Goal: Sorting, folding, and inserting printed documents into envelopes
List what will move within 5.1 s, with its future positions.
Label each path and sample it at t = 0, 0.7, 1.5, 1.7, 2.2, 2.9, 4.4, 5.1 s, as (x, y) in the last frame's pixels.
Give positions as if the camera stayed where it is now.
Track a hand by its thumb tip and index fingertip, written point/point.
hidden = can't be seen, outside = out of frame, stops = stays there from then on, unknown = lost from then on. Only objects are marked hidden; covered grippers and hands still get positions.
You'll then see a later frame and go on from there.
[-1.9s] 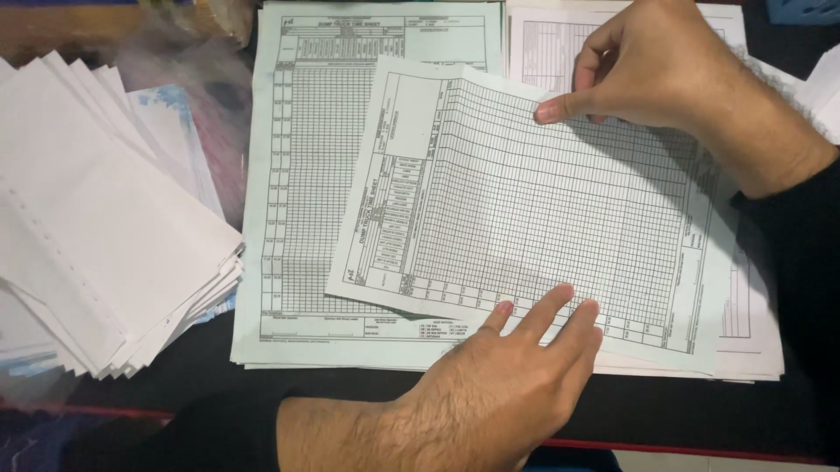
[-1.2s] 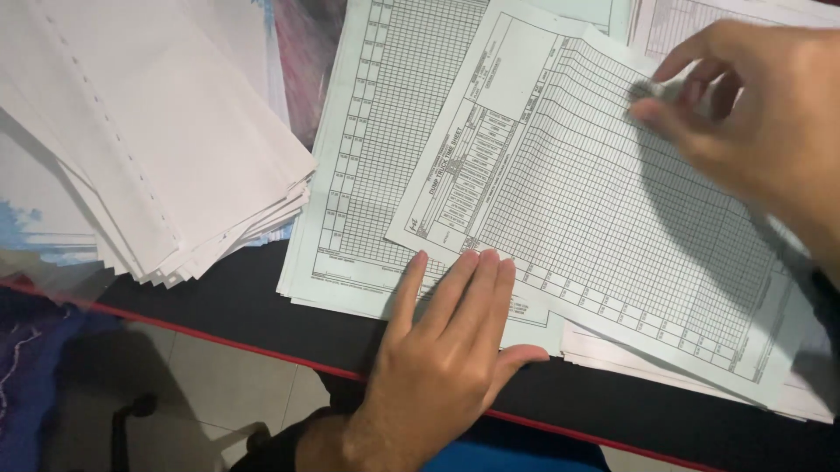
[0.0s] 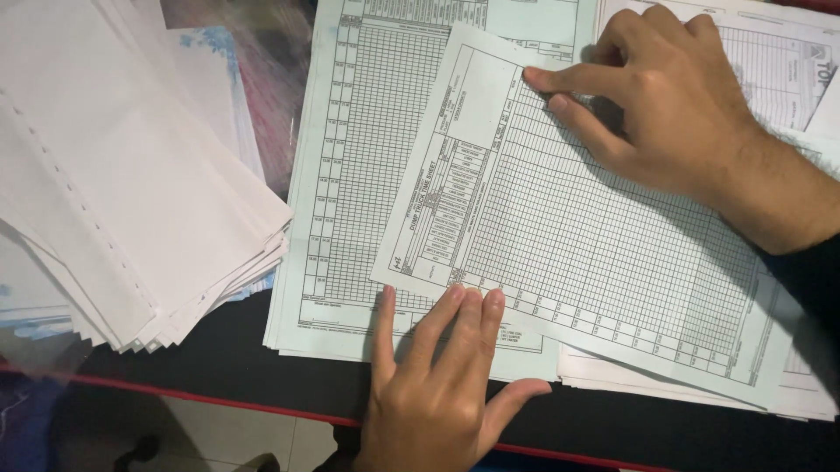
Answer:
pale green time sheet: (606, 220) (644, 223) (648, 216) (646, 212) (643, 224) (627, 246) (486, 206) (457, 175)
left hand: (556, 379)/(498, 298) (575, 256)/(609, 156) (570, 262)/(586, 131) (568, 264)/(582, 129) (491, 188)/(500, 111) (477, 197)/(486, 122) (370, 129)/(372, 71) (492, 216)/(471, 114)
right hand: (552, 105)/(539, 78) (558, 268)/(557, 157) (660, 332)/(671, 217) (697, 357)/(708, 248) (715, 368)/(720, 264) (652, 153)/(657, 126) (618, 197)/(622, 142) (603, 216)/(588, 144)

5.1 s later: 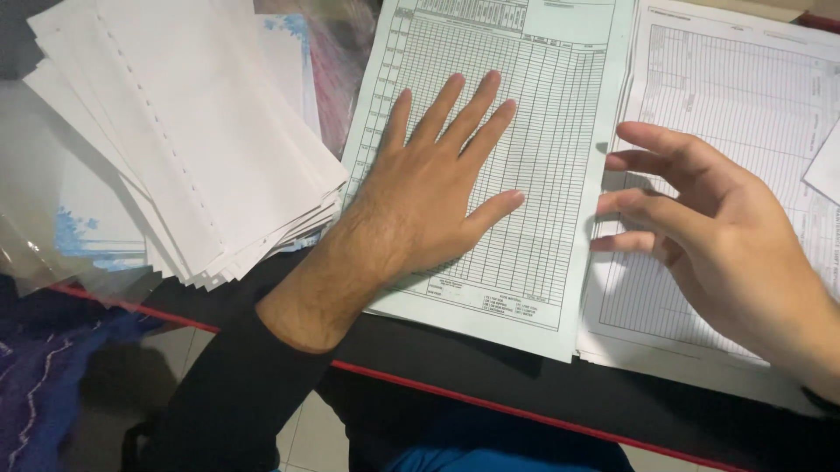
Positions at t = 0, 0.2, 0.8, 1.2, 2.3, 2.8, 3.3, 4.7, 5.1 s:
pale green time sheet: (492, 151) (486, 152) (476, 134) stops
left hand: (519, 194)/(509, 100) (518, 196)/(508, 101) (520, 191)/(493, 111) (517, 199)/(496, 111) (402, 231)/(436, 14) (399, 246)/(439, 28) (400, 235)/(458, 20) (656, 238)/(726, 125) (796, 313)/(791, 239)
right hand: (624, 198)/(615, 134) (628, 179)/(656, 101) (493, 97)/(465, 31) (494, 109)/(469, 19) (518, 257)/(523, 44) (523, 256)/(525, 54) (543, 332)/(508, 150) outside outside

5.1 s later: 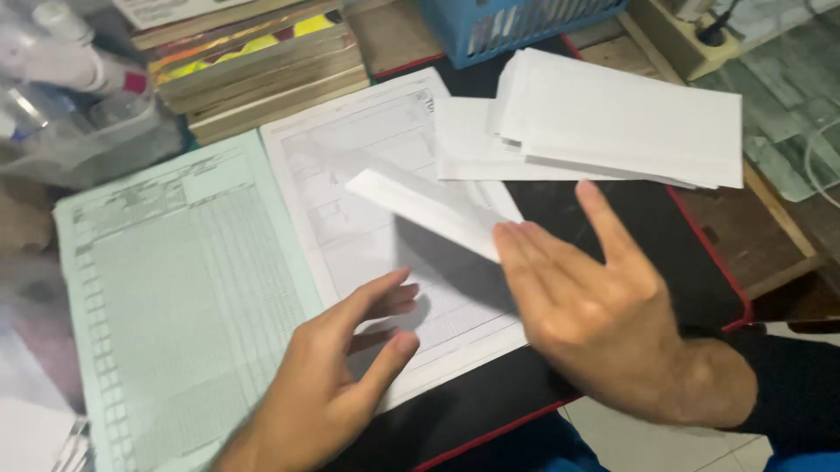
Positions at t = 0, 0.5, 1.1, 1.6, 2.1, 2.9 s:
white envelope: (453, 220) (361, 297) (367, 314) (382, 304) (367, 277) (385, 246)
left hand: (413, 339)/(409, 272) (312, 300)/(299, 259) (328, 316)/(248, 241) (262, 310)/(199, 262) (313, 317)/(318, 312) (255, 294)/(259, 310)
right hand: (520, 248)/(502, 232) (373, 306)/(375, 264) (387, 267)/(424, 284) (400, 232)/(392, 239) (397, 225)/(396, 246) (416, 210)/(426, 238)

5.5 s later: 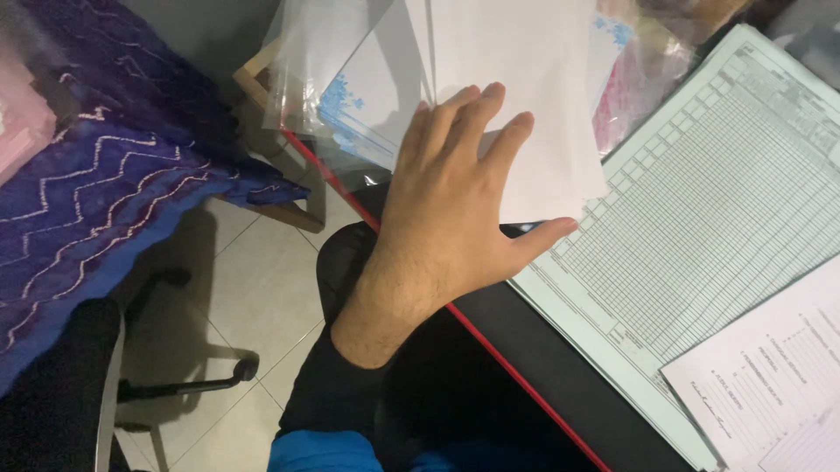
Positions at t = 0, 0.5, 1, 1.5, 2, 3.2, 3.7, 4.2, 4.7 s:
white envelope: (512, 92) (512, 120) stops
folded white printed document: (781, 380) (781, 380) (791, 369) (761, 363) outside outside outside outside outside
left hand: (571, 226)/(524, 119) (771, 362)/(782, 253) (827, 414)/(718, 309) (776, 384)/(703, 320) outside outside outside outside outside

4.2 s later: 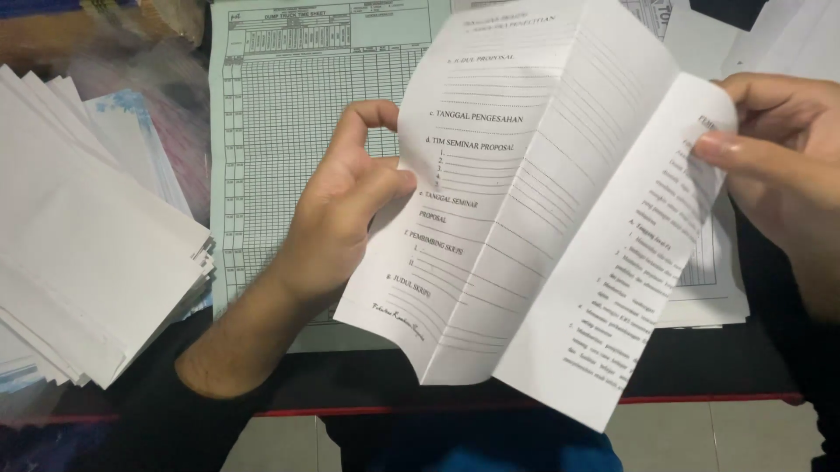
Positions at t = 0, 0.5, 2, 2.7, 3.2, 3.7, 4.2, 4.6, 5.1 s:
folded white printed document: (551, 210) (577, 217) (491, 201) (487, 202) (483, 201) (479, 201) (480, 200) (469, 203) (465, 199)
left hand: (412, 179)/(404, 130) (435, 198)/(427, 175) (568, 388)/(580, 293) (554, 416)/(579, 310) (555, 434)/(580, 329) (537, 404)/(546, 288) (523, 379)/(541, 294) (483, 365)/(414, 273) (438, 369)/(390, 295)
right hand: (697, 149)/(683, 134) (723, 155)/(706, 86) (571, 252)/(558, 183) (572, 234)/(557, 71) (573, 104)/(567, 22) (516, 198)/(484, 143) (495, 255)/(442, 198) (490, 259)/(436, 195) (424, 303)/(360, 260)

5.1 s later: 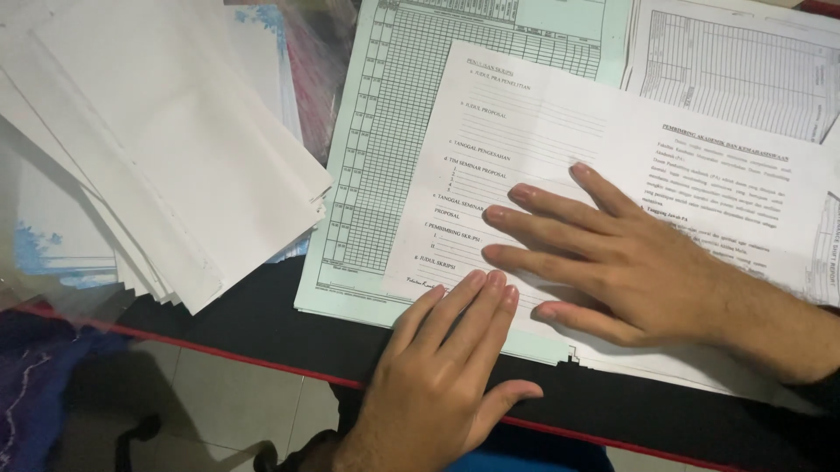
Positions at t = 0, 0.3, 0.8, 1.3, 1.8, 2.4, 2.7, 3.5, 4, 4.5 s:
folded white printed document: (610, 216) (598, 218) (602, 222) (601, 223) (599, 225) stops
left hand: (545, 384)/(512, 296) (549, 390)/(514, 298) (503, 316)/(524, 237) (502, 291)/(544, 139) (497, 294)/(547, 136) (483, 307)/(546, 129) (473, 309)/(552, 116) (482, 320)/(558, 100) (544, 214)/(567, 101) (566, 235)/(612, 122)
right hand: (543, 313)/(487, 252) (553, 235)/(515, 151) (557, 222)/(542, 103) (566, 233)/(557, 108) (641, 300)/(611, 212) (666, 377)/(662, 243) (666, 382)/(670, 230) (659, 399)/(655, 197) (662, 382)/(661, 198) (729, 195)/(741, 155)

